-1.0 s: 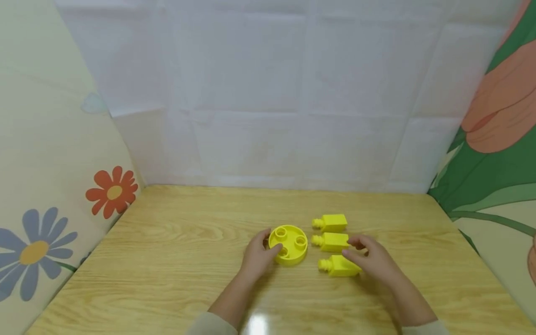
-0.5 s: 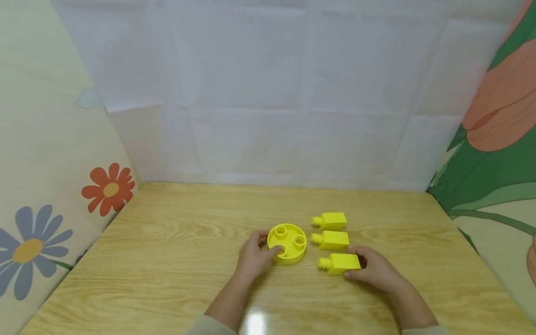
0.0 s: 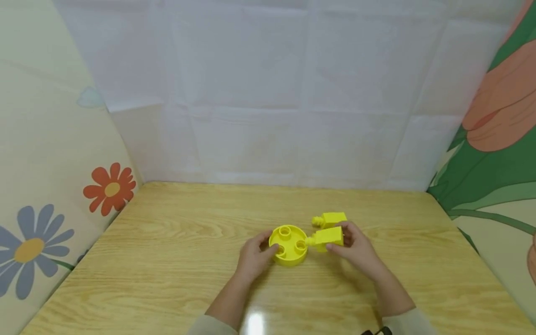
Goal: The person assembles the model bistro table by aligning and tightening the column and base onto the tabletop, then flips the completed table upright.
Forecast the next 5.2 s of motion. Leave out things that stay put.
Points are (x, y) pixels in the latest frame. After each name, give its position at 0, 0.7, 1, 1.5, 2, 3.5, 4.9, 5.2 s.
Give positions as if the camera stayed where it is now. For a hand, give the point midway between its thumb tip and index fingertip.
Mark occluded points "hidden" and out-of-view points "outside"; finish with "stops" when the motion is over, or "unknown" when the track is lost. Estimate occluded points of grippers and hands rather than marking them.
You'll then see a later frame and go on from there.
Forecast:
yellow square leg with threaded tip: (327, 237) (303, 232) (301, 233) (300, 233) (298, 233) (305, 234) (307, 241) (305, 242)
right hand: (311, 235) (282, 224) (279, 226) (282, 223) (280, 223) (289, 221) (290, 234) (287, 235)

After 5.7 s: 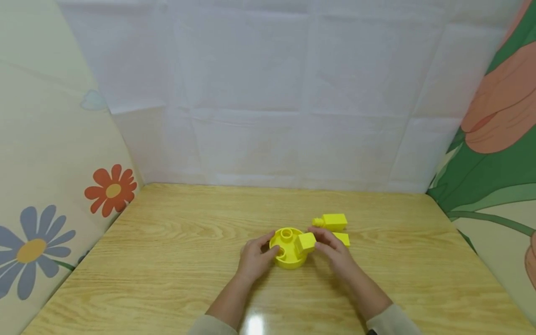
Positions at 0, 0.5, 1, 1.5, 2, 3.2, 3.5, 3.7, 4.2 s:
right hand: (293, 234) (284, 237) (279, 232) (282, 231) (279, 226) (290, 228) (289, 227) (290, 228) (295, 231)

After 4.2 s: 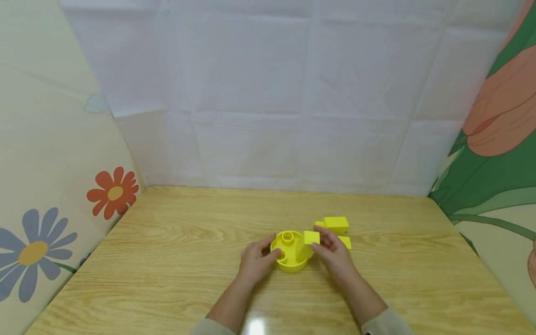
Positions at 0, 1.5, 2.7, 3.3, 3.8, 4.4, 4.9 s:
yellow square leg with threaded tip: (308, 243) (307, 246) (304, 244) (288, 244) (283, 242) (282, 242) (278, 242)
yellow square leg with threaded tip: (345, 243) (345, 243) (336, 244) (333, 245) (333, 245) (334, 245) (338, 239)
left hand: (261, 240) (259, 238) (293, 238) (270, 236) (270, 236) (267, 235) (262, 235)
right hand: (295, 234) (300, 235) (323, 238) (323, 239) (323, 240) (321, 243) (322, 235)

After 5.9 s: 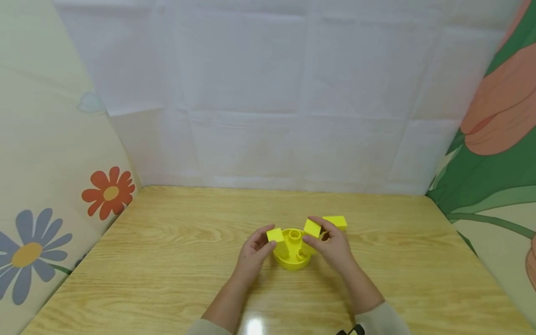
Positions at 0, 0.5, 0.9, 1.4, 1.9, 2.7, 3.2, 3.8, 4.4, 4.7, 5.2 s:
yellow square leg with threaded tip: (311, 235) (304, 239) (302, 239) (301, 239) (301, 238) (304, 239) (307, 238) (311, 241) (309, 244) (309, 246) (307, 248)
right hand: (289, 226) (281, 230) (280, 230) (283, 227) (282, 225) (292, 224) (295, 228) (294, 232) (298, 234) (292, 239) (290, 240)

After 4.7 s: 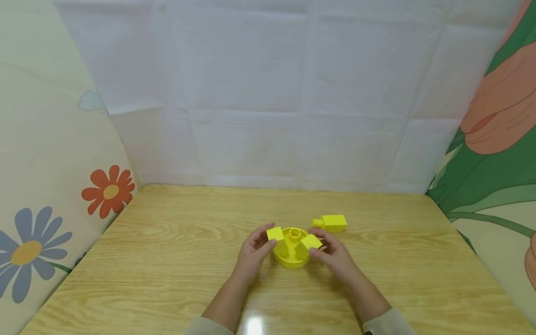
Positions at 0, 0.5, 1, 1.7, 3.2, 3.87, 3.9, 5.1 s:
right hand: (292, 237) (290, 239) (287, 241) (281, 234) (283, 229) (290, 232) (290, 232) (293, 240)

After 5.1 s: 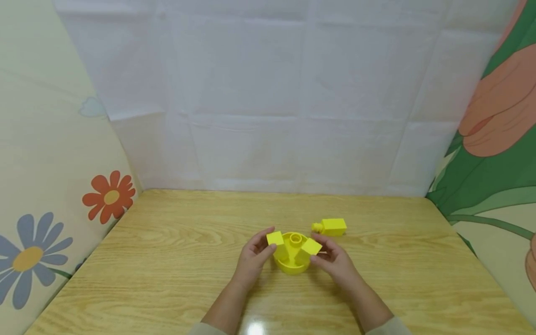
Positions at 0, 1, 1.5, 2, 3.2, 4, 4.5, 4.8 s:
yellow square leg with threaded tip: (277, 244) (277, 244) (277, 244) (275, 239) (273, 232) (275, 227) (278, 221) (283, 224)
yellow square leg with threaded tip: (308, 249) (307, 250) (308, 251) (304, 249) (300, 246) (296, 248) (280, 247) (272, 244)
left hand: (258, 235) (258, 235) (259, 235) (253, 228) (279, 244) (284, 241) (267, 240) (256, 238)
right hand: (293, 243) (287, 244) (287, 244) (285, 242) (317, 225) (318, 226) (321, 223) (318, 221)

